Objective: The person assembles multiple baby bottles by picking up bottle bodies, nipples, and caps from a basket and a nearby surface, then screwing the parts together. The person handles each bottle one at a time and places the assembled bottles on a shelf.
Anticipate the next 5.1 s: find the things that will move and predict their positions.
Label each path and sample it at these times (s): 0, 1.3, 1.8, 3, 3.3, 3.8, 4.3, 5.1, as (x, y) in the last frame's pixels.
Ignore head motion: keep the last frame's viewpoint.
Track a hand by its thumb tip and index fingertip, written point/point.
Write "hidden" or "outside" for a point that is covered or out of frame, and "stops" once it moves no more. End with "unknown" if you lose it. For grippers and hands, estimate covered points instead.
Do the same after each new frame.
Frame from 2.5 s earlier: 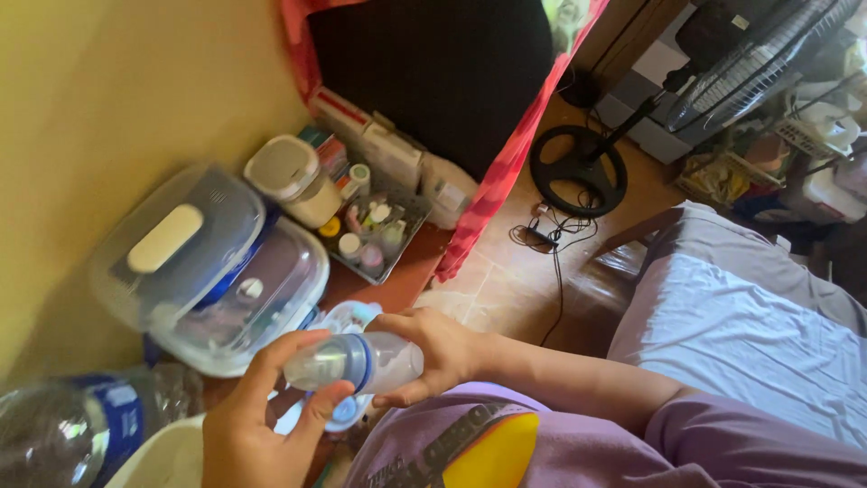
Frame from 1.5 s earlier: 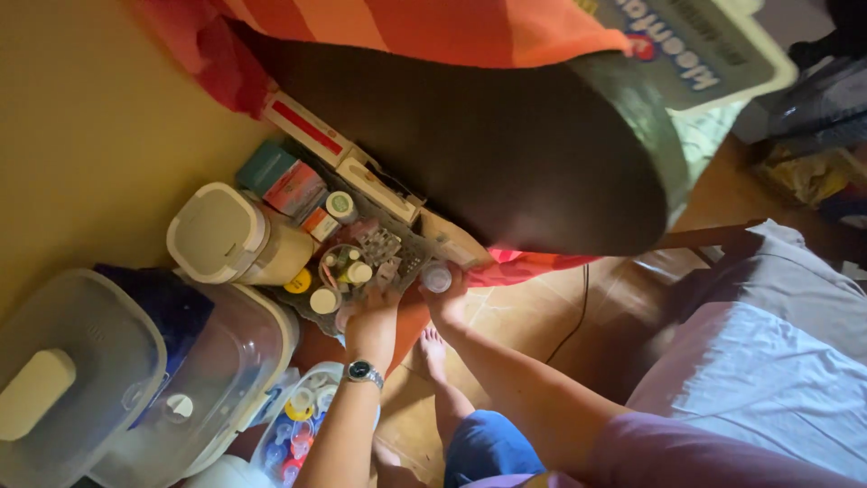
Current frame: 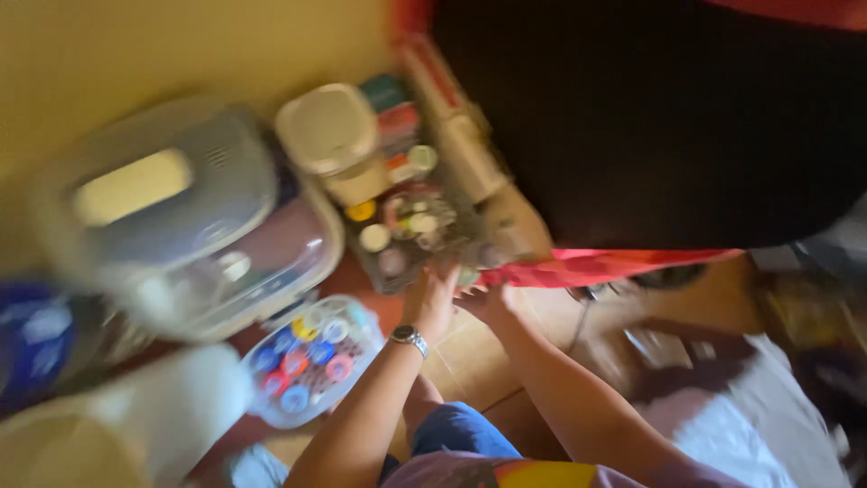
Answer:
capped baby bottle with light blue ring: (469, 277) (466, 259) stops
slim clear bottle body: hidden (115, 399) (402, 343) (387, 362) (319, 401) outside outside (196, 441)
dark blue nipple ring: hidden hidden hidden (294, 420) outside hidden outside (86, 478)
left hand: (453, 313)/(459, 262) outside (278, 403)/(270, 384) (314, 428)/(299, 379) outside/(224, 446) unknown
right hand: (490, 267)/(483, 279) outside/(85, 451) (355, 371)/(378, 337) (375, 408)/(360, 361) (295, 452)/(273, 417) outside outside outside/(136, 457)

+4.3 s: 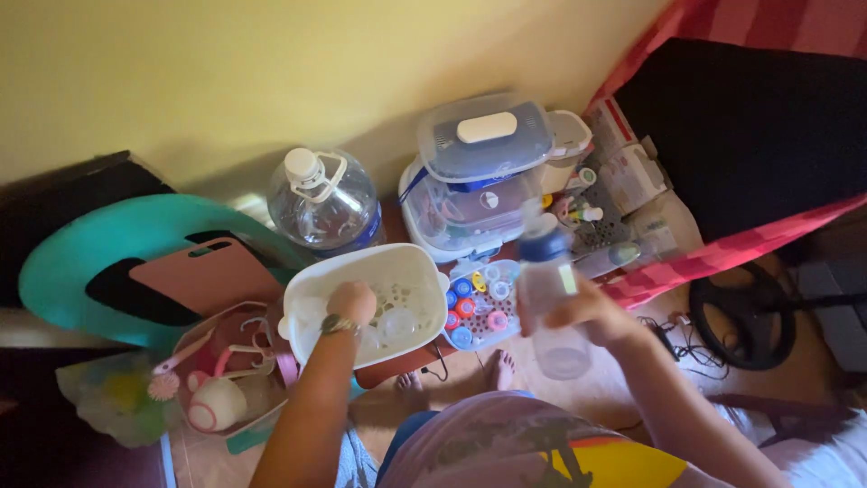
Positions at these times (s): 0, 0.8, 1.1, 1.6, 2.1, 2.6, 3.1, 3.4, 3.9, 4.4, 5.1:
slim clear bottle body: (555, 314) (494, 319) (531, 330) (640, 331) (626, 304) (616, 286) (595, 279) stops
dark blue nipple ring: (543, 241) (473, 300) (523, 312) (645, 316) (638, 294) (633, 280) (617, 274) stops
small clear bottle cap: hidden (446, 265) (505, 301) (626, 310) (632, 292) (635, 279) (626, 270) stops
wide clear bottle body: hidden hidden hidden hidden hidden hidden hidden hidden (413, 315) (600, 249) (712, 331)
left hand: (363, 293)/(363, 300) (455, 291)/(447, 239) (517, 329)/(523, 284) (618, 327)/(631, 301) (604, 285)/(605, 282) (613, 306)/(614, 278) (442, 316)/(417, 315) (447, 347)/(420, 317) (408, 297)/(371, 296) (487, 273)/(508, 277) (514, 332)/(516, 325)
right hand: (542, 334)/(517, 304) (488, 351)/(484, 304) (532, 361)/(524, 309) (631, 352)/(640, 270) (658, 351)/(656, 327) (637, 339)/(629, 314) (542, 326)/(532, 309) (503, 318)/(493, 296) (503, 309)/(490, 310) (586, 271)/(579, 242) (706, 335)/(699, 314)

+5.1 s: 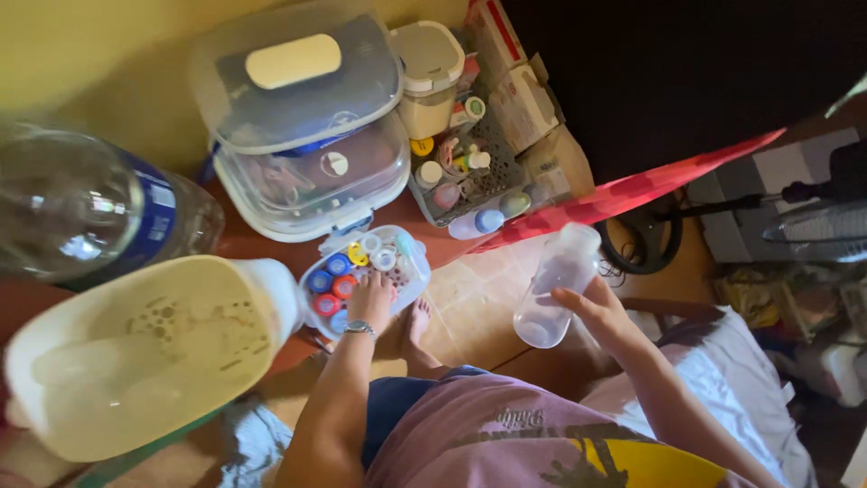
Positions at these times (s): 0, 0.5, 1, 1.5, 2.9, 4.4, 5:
wide clear bottle body: (557, 286) (492, 248) (406, 266) (441, 283) (323, 321) (362, 347) (524, 307)
orange bottle handle ring: (42, 403) (42, 403) (42, 403) (42, 403) (69, 359) (359, 270) (528, 255)
left hand: (384, 290)/(385, 282) (379, 307)/(388, 278) (194, 303)/(186, 294) (343, 367)/(351, 340) (49, 371)/(53, 367) (307, 305)/(316, 284) (352, 270)/(345, 254)
right hand: (549, 293)/(547, 265) (486, 263)/(482, 225) (395, 284)/(401, 240) (432, 292)/(442, 261) (310, 316)/(314, 310) (395, 311)/(352, 249) (557, 282)/(512, 241)

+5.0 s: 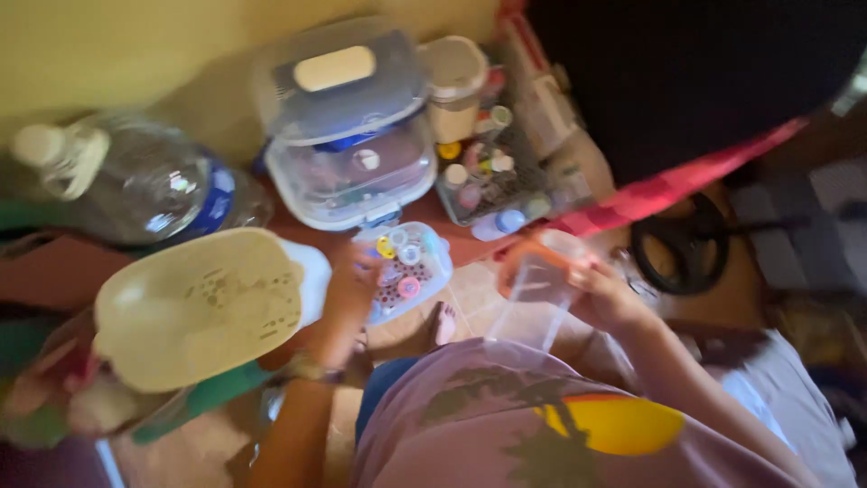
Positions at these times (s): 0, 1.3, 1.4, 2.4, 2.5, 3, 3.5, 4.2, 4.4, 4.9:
wide clear bottle body: (535, 301) (365, 277) (365, 278) (445, 283) (449, 285) (485, 283) (560, 306) (535, 289) (474, 285) (359, 290)
orange bottle handle ring: (545, 258) (353, 258) (354, 260) (450, 260) (450, 264) (502, 261) (579, 290) (533, 275) (466, 276) (344, 294)
weighted straw with white disc: hidden outside outside (446, 261) (444, 260) (483, 255) (584, 288) (533, 274) (460, 274) hidden
orange nipple ring: hidden hidden hidden hidden hidden hidden hidden (396, 261) (408, 269) (310, 305)
left hand: (381, 262)/(376, 247) outside unknown
right hand: (567, 277)/(528, 239) (351, 312)/(337, 218) (350, 316)/(336, 219) (406, 313)/(400, 228) (411, 312)/(402, 227) (467, 303)/(473, 223) (545, 321)/(573, 265) (516, 311)/(521, 250) (451, 312)/(448, 246) (342, 327)/(324, 236)

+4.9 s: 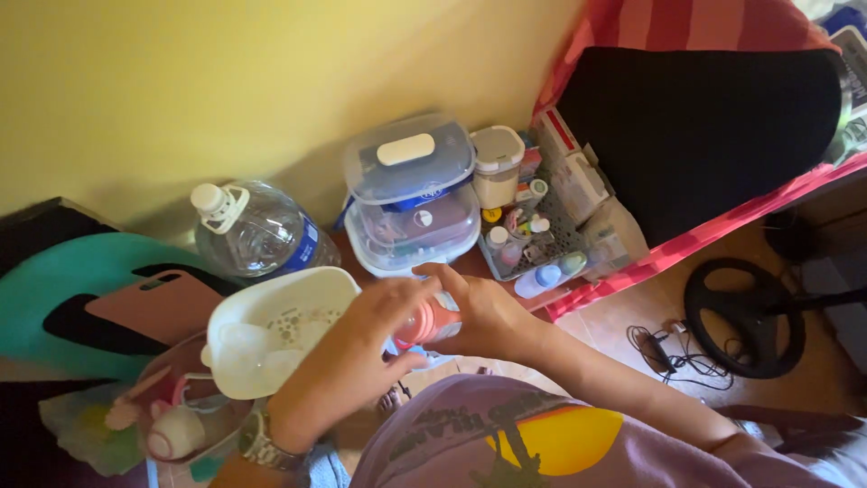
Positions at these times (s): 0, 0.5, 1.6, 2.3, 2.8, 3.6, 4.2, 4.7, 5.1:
wide clear bottle body: (442, 319) (428, 306) (461, 304) (533, 291) (452, 315) (438, 342) (465, 362) (459, 362) (458, 359)
orange bottle handle ring: (435, 317) (421, 306) (455, 269) (536, 259) (469, 269) (444, 315) (464, 337) (460, 335) (460, 331)
orange nipple ring: (412, 323) (399, 309) (411, 273) (433, 263) (483, 244) (446, 299) (460, 321) (458, 318) (458, 315)
left hand: (419, 350)/(432, 289) (408, 327)/(405, 293) (454, 286)/(415, 246) (431, 322)/(451, 231) (288, 300)/(304, 300) (233, 327)/(253, 301) (291, 312)/(275, 306) (256, 310)/(256, 309) (242, 297)/(262, 294)
right hand: (426, 350)/(417, 273) (409, 339)/(404, 257) (464, 350)/(455, 220) (545, 280)/(507, 294) (432, 346)/(433, 322) (410, 363)/(408, 324) (441, 398)/(445, 348) (427, 391)/(435, 341) (430, 383)/(435, 340)

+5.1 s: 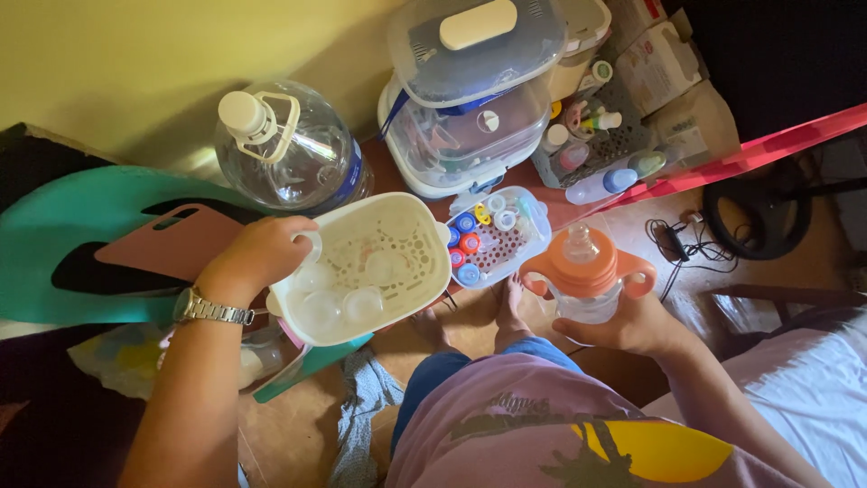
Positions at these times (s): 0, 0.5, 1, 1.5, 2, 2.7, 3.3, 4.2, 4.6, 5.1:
wide clear bottle body: (587, 305) (584, 305) (598, 309) (578, 302) (585, 304) (591, 297) (591, 295) (581, 306) (611, 342) (667, 336)
orange bottle handle ring: (587, 274) (580, 276) (596, 280) (574, 273) (584, 276) (589, 266) (590, 262) (568, 294) (599, 348) (644, 335)
orange nipple ring: (583, 255) (575, 257) (589, 262) (567, 259) (578, 260) (585, 247) (585, 244) (536, 289) (555, 344) (613, 338)
wide clear bottle cap: hidden hidden hidden hidden hidden (335, 257) (339, 266) (519, 284) (521, 344) (581, 337)
left hand: (301, 238)/(316, 230) (369, 239)/(357, 238) (331, 258)/(327, 266) (340, 280)/(331, 277) (343, 277)/(323, 272) (337, 259)/(350, 258) (339, 242)/(339, 249) (525, 330)/(534, 250) (522, 389)/(539, 318) (567, 384)/(598, 318)
right hand: (551, 330)/(554, 284) (553, 330)/(552, 297) (564, 335)/(565, 281) (534, 326)/(532, 282) (552, 327)/(552, 288) (559, 321)/(561, 272) (561, 316)/(564, 263) (557, 330)/(575, 304) (612, 370)/(604, 330) (676, 365)/(668, 332)

